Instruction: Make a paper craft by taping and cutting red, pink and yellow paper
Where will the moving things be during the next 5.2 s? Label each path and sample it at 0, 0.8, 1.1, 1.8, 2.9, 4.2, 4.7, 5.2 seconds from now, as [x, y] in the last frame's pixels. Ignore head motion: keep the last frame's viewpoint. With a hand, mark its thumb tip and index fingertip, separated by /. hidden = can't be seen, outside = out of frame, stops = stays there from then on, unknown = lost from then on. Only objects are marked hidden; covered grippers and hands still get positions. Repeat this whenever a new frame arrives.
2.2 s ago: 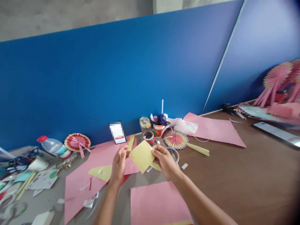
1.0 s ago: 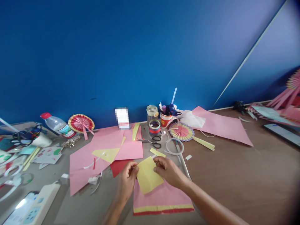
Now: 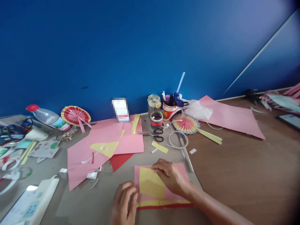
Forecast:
yellow paper square: [151, 182] [144, 175] [146, 173] [150, 157] [150, 147] [146, 145] [154, 146] [154, 146]
left hand: [134, 195]/[138, 193] [153, 196]/[156, 193] [144, 186]/[145, 181] [141, 184]/[141, 190] [140, 190]/[141, 195] [122, 168]/[126, 176] [116, 168]/[117, 164] [108, 174]/[110, 165]
right hand: [157, 169]/[151, 172] [151, 168]/[147, 172] [152, 161]/[148, 164] [158, 148]/[153, 150] [135, 150]/[134, 150] [148, 148]/[147, 150] [125, 162]/[126, 162] [123, 157]/[124, 161]

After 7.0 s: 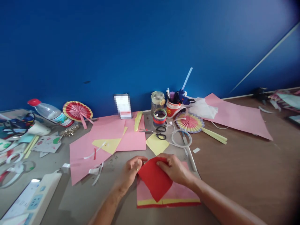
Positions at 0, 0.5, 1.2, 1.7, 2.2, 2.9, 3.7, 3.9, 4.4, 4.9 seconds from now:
red paper square: [156, 178] [157, 179] [156, 168] [168, 167] [157, 180] [152, 177] [148, 174] [150, 176] stops
left hand: [142, 159]/[147, 164] [129, 163]/[135, 163] [121, 177]/[126, 175] [153, 203]/[155, 186] [157, 209]/[157, 183] [135, 188]/[139, 184] [137, 175]/[133, 161] [138, 179]/[136, 163] [138, 178]/[142, 172] [138, 177]/[143, 171]
right hand: [158, 163]/[156, 166] [159, 164]/[158, 167] [160, 160]/[162, 162] [172, 155]/[171, 140] [164, 173]/[153, 168] [162, 171]/[154, 169] [163, 170]/[156, 159] [162, 171]/[155, 169] [162, 177]/[156, 175] [163, 177]/[156, 175]

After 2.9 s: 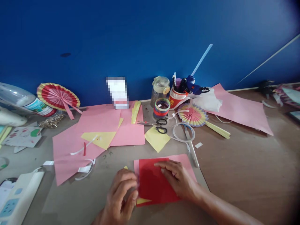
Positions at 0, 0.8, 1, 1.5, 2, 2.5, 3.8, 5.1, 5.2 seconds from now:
red paper square: [155, 181] [149, 176] [151, 178] [150, 180] stops
left hand: [133, 190]/[137, 186] [135, 174]/[130, 157] [136, 178]/[134, 160] [135, 177]/[140, 170] [136, 176]/[141, 168] [136, 176]/[141, 167] [136, 177]/[141, 167] [139, 178]/[143, 169] [139, 178]/[143, 170]
right hand: [163, 169]/[153, 166] [166, 169]/[157, 157] [163, 170]/[155, 167] [163, 175]/[155, 172] stops

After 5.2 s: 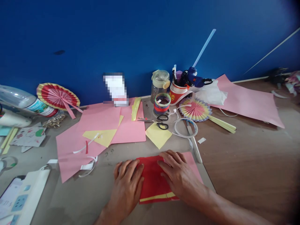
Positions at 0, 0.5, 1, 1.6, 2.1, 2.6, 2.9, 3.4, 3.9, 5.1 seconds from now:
red paper square: [153, 177] [154, 177] [154, 179] [154, 180] [154, 180] [154, 181] [154, 180] [154, 180] [154, 180] [154, 184]
left hand: [140, 175]/[144, 166] [142, 174]/[145, 167] [141, 175]/[144, 166] [142, 176]/[144, 166] [143, 176]/[144, 166] [145, 178]/[145, 170] [146, 180]/[145, 170] [146, 180]/[145, 170] [147, 180]/[145, 170] [140, 177]/[142, 169]
right hand: [164, 170]/[158, 167] [166, 165]/[163, 168] [166, 173]/[162, 175] [170, 179]/[166, 179] [167, 181]/[159, 171] [170, 185]/[161, 176] [172, 185]/[160, 175] [171, 186]/[160, 175] [171, 185]/[160, 177] [188, 136]/[184, 135]

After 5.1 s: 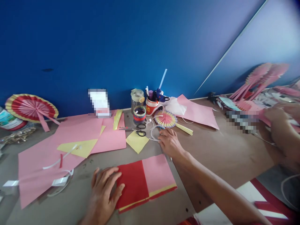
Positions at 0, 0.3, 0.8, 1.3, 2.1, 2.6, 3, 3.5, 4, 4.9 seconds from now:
thin white tape roll: [158, 133] [158, 135] [137, 155] [153, 153] [153, 150] [154, 145] [182, 125] [158, 128] stops
white tape strip: hidden hidden hidden [129, 167] [130, 167] [135, 177] [124, 169] [128, 163] [130, 154] [138, 167]
left hand: [120, 182]/[121, 174] [115, 180]/[117, 170] [120, 174]/[123, 170] [115, 168]/[115, 175] [113, 169]/[114, 174] [118, 186]/[123, 191] [88, 184]/[91, 185] [107, 180]/[113, 182] unknown
right hand: [161, 140]/[158, 140] [160, 147]/[158, 148] [140, 168]/[138, 171] [152, 164]/[153, 162] [161, 160]/[155, 161] [162, 155]/[159, 157] [183, 129]/[180, 131] [155, 143]/[149, 135] [140, 163]/[135, 165] [142, 153]/[137, 150]

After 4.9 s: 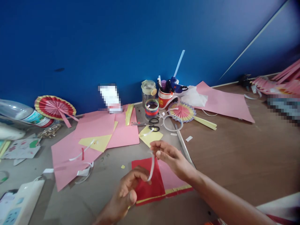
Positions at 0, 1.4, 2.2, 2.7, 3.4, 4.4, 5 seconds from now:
white tape strip: [153, 166] [143, 164] [146, 161] stops
left hand: [134, 197]/[146, 182] [129, 166]/[130, 169] [130, 165]/[131, 166] stops
right hand: [157, 151]/[151, 147] [159, 159]/[157, 164] [161, 156]/[158, 157] [163, 158]/[159, 155] [161, 157]/[158, 154] [161, 155]/[158, 158] [163, 154]/[161, 158]

